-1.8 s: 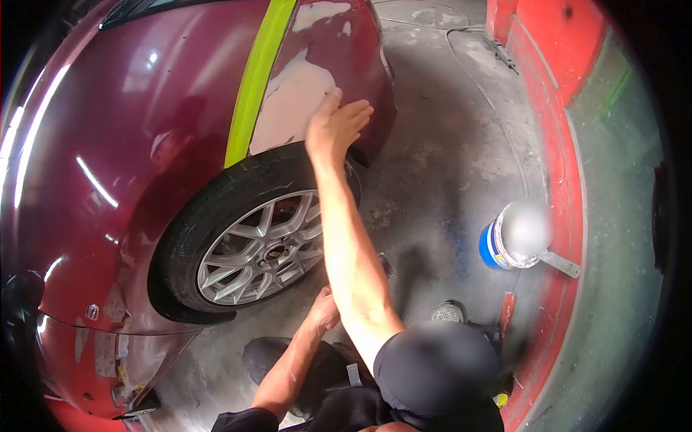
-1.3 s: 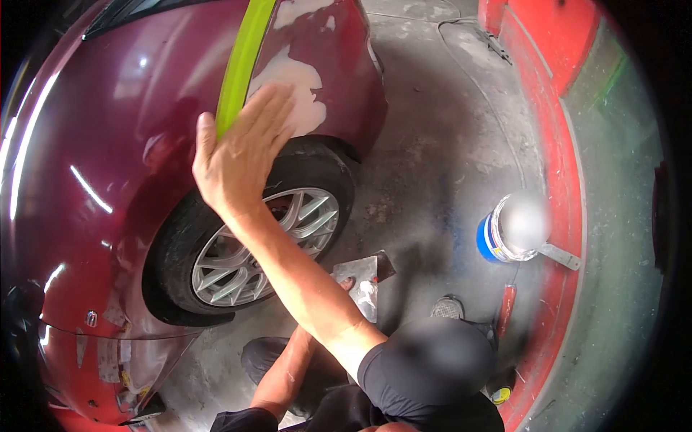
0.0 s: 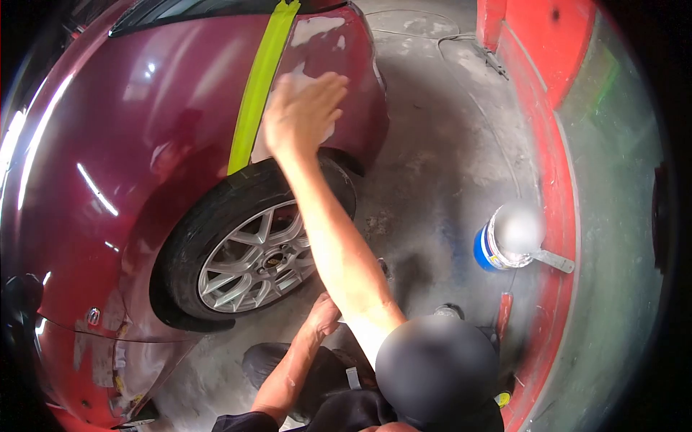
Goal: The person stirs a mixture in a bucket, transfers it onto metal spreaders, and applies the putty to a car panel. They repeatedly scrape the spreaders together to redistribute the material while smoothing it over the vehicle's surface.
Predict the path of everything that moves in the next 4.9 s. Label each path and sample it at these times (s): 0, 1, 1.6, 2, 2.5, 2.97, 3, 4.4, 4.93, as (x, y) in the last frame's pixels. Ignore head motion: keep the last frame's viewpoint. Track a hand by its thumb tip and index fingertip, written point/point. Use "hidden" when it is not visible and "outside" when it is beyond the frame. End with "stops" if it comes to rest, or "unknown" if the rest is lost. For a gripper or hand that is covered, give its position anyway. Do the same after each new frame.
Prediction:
square metal spreader: hidden (361, 290) (356, 283) (345, 235) (348, 215) (340, 211) (339, 212) (337, 231) (351, 229)
square metal spreader: hidden hidden (379, 261) (362, 190) (430, 157) (386, 234) (389, 238) (381, 246) (411, 223)
left hand: (350, 288)/(358, 285) (356, 281)/(364, 283) (350, 276)/(357, 276) (331, 233)/(342, 228) (332, 211)/(350, 209) (326, 215)/(352, 226) (324, 215)/(350, 225) (330, 232)/(355, 241) (340, 231)/(361, 238)
right hand: (285, 79)/(337, 77) (263, 178)/(278, 110) (308, 171)/(328, 119) (427, 192)/(376, 193) (451, 155)/(443, 134) (393, 270)/(362, 253) (398, 274)/(361, 258) (400, 271)/(366, 244) (430, 259)/(386, 234)

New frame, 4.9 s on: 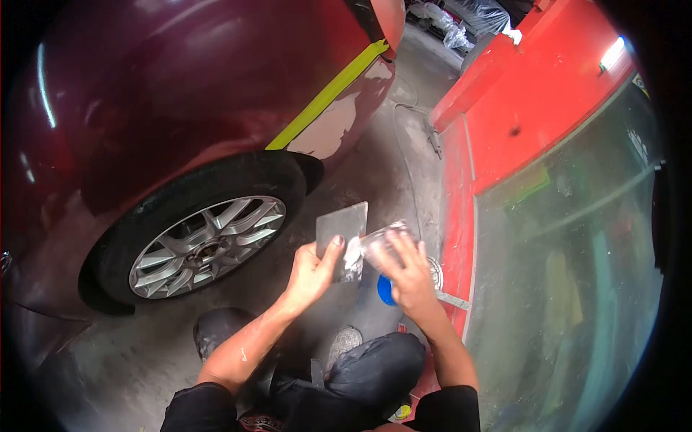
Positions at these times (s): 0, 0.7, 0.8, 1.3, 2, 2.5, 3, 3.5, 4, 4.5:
square metal spreader: (342, 240) (337, 237) (337, 238) (338, 235) (339, 240) (338, 240) (331, 239) (336, 243) (340, 241) (330, 229)
square metal spreader: (388, 246) (372, 247) (382, 253) (384, 260) (370, 277) (375, 258) (396, 254) (386, 259) (377, 255) (404, 259)
left hand: (337, 239)/(344, 249) (331, 231)/(341, 228) (331, 233)/(340, 231) (335, 236)/(342, 246) (338, 243)/(341, 257) (332, 234)/(342, 230) (330, 237)/(339, 245) (332, 236)/(344, 246) (341, 241)/(345, 254) (320, 224)/(333, 221)
right hand: (392, 276)/(371, 250) (390, 280)/(374, 248) (394, 274)/(377, 245) (388, 278)/(375, 250) (383, 298)/(353, 279) (390, 283)/(376, 253) (395, 279)/(379, 249) (395, 277)/(378, 250) (387, 279)/(368, 254) (397, 280)/(388, 256)

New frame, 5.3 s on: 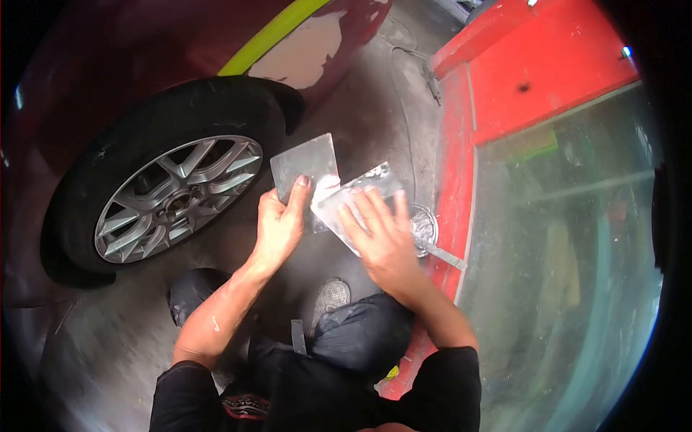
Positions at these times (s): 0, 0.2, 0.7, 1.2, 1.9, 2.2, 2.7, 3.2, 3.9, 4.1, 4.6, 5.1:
square metal spreader: (307, 181) (316, 184) (317, 187) (291, 167) (300, 178) (313, 185) (330, 190) (312, 176) (313, 180) (311, 182) (308, 179) (303, 178)
square metal spreader: (360, 210) (366, 202) (379, 201) (377, 218) (363, 214) (369, 209) (365, 202) (381, 212) (380, 194) (394, 190) (375, 209) (351, 233)
left hand: (305, 177)/(318, 189) (312, 182)/(325, 193) (313, 183)/(326, 194) (278, 160)/(299, 159) (298, 175)/(314, 185) (309, 180)/(324, 189) (328, 191)/(331, 204) (292, 164)/(311, 163) (307, 173)/(321, 184) (307, 176)/(320, 187) (298, 167)/(319, 175) (295, 168)/(306, 178)
right hand: (366, 232)/(354, 201) (370, 231)/(356, 199) (386, 229)/(364, 198) (384, 246)/(369, 224) (373, 232)/(354, 199) (381, 232)/(357, 199) (377, 226)/(353, 199) (381, 233)/(371, 204) (377, 223)/(361, 189) (379, 216)/(367, 182) (381, 223)/(363, 192) (362, 252)/(334, 233)

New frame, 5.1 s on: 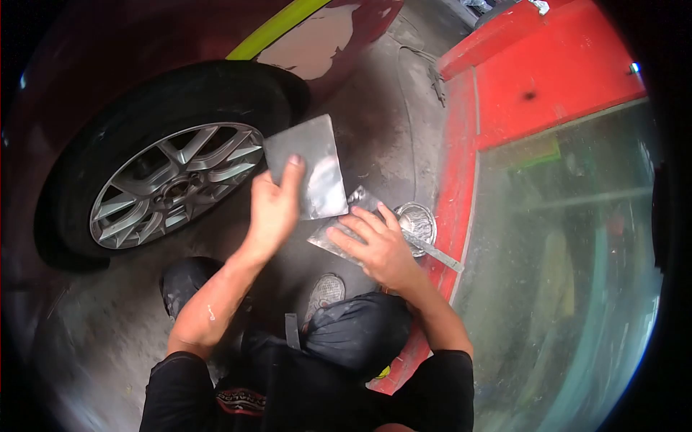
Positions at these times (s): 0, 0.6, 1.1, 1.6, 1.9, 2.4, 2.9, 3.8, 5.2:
square metal spreader: (306, 170) (335, 197) (326, 180) (313, 172) (303, 167) (309, 172) (326, 184) (308, 168) (307, 163)
square metal spreader: (351, 228) (382, 196) (364, 216) (355, 217) (385, 194) (364, 202) (377, 190) (391, 184) (382, 224)
left hand: (299, 159)/(309, 169) (322, 172)/(339, 181) (323, 177)/(326, 195) (308, 160)/(332, 159) (289, 156)/(309, 152) (307, 168)/(322, 183) (319, 174)/(328, 188) (305, 162)/(321, 166) (288, 150)/(309, 149)
right hand: (362, 248)/(334, 227) (382, 218)/(376, 187) (365, 243)/(339, 222) (355, 253)/(350, 234) (388, 213)/(371, 182) (370, 225)/(349, 190) (387, 221)/(366, 186) (390, 218)/(378, 178) (383, 248)/(369, 229)

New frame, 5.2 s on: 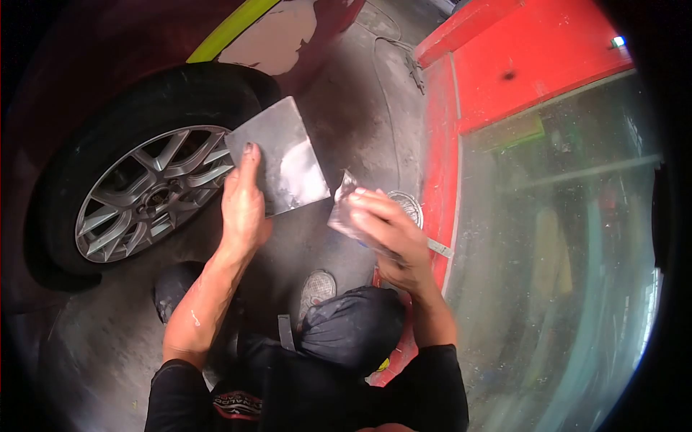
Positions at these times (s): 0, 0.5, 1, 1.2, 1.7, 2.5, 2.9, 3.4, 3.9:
square metal spreader: (278, 158) (302, 177) (298, 171) (270, 155) (279, 163) (267, 237) (248, 244) (260, 239) (243, 241)
square metal spreader: (359, 214) (351, 186) (343, 210) (335, 225) (361, 179) (339, 41) (310, 26) (321, 57) (298, 55)
left hand: (257, 146)/(280, 144) (292, 165)/(312, 169) (297, 170)/(306, 184) (260, 147)/(279, 154) (269, 155)/(287, 151) (269, 235)/(256, 246) (250, 239)/(244, 255) (261, 234)/(255, 249) (246, 234)/(241, 251)
right hand: (362, 238)/(345, 220) (365, 207)/(349, 178) (345, 235)/(320, 216) (350, 248)/(324, 230) (368, 205)/(347, 173) (355, 67)/(347, 26) (312, 55)/(320, 11) (317, 81)/(330, 40) (302, 80)/(310, 36)

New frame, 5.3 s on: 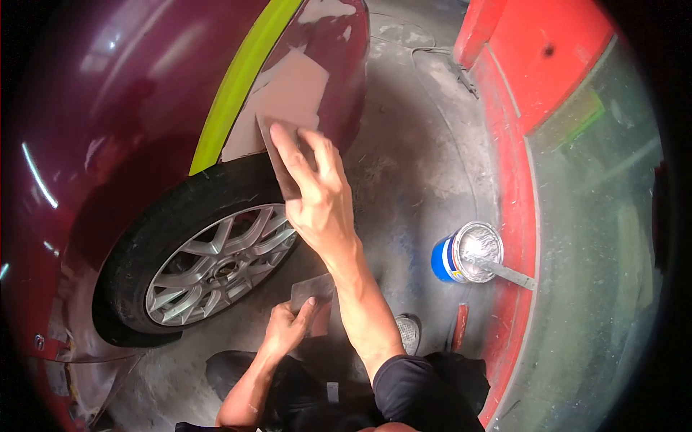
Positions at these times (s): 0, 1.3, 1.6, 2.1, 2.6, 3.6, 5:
square metal spreader: (313, 303) (223, 226) (240, 213) (184, 195) (277, 287) stops
square metal spreader: (285, 154) (336, 175) (323, 218) (313, 244) (302, 84) (308, 80) (288, 123)
left hand: (313, 301)/(311, 315) (203, 238)/(209, 223) (226, 216)/(234, 212) (177, 212)/(202, 217) (277, 285)/(282, 300) (277, 280)/(282, 291) (282, 283)/(286, 298)
right hand: (301, 178)/(282, 124) (336, 208)/(326, 164) (346, 239)/(316, 209) (334, 248)/(302, 230) (326, 114)/(298, 63) (329, 108)/(301, 59) (300, 154)/(269, 100)

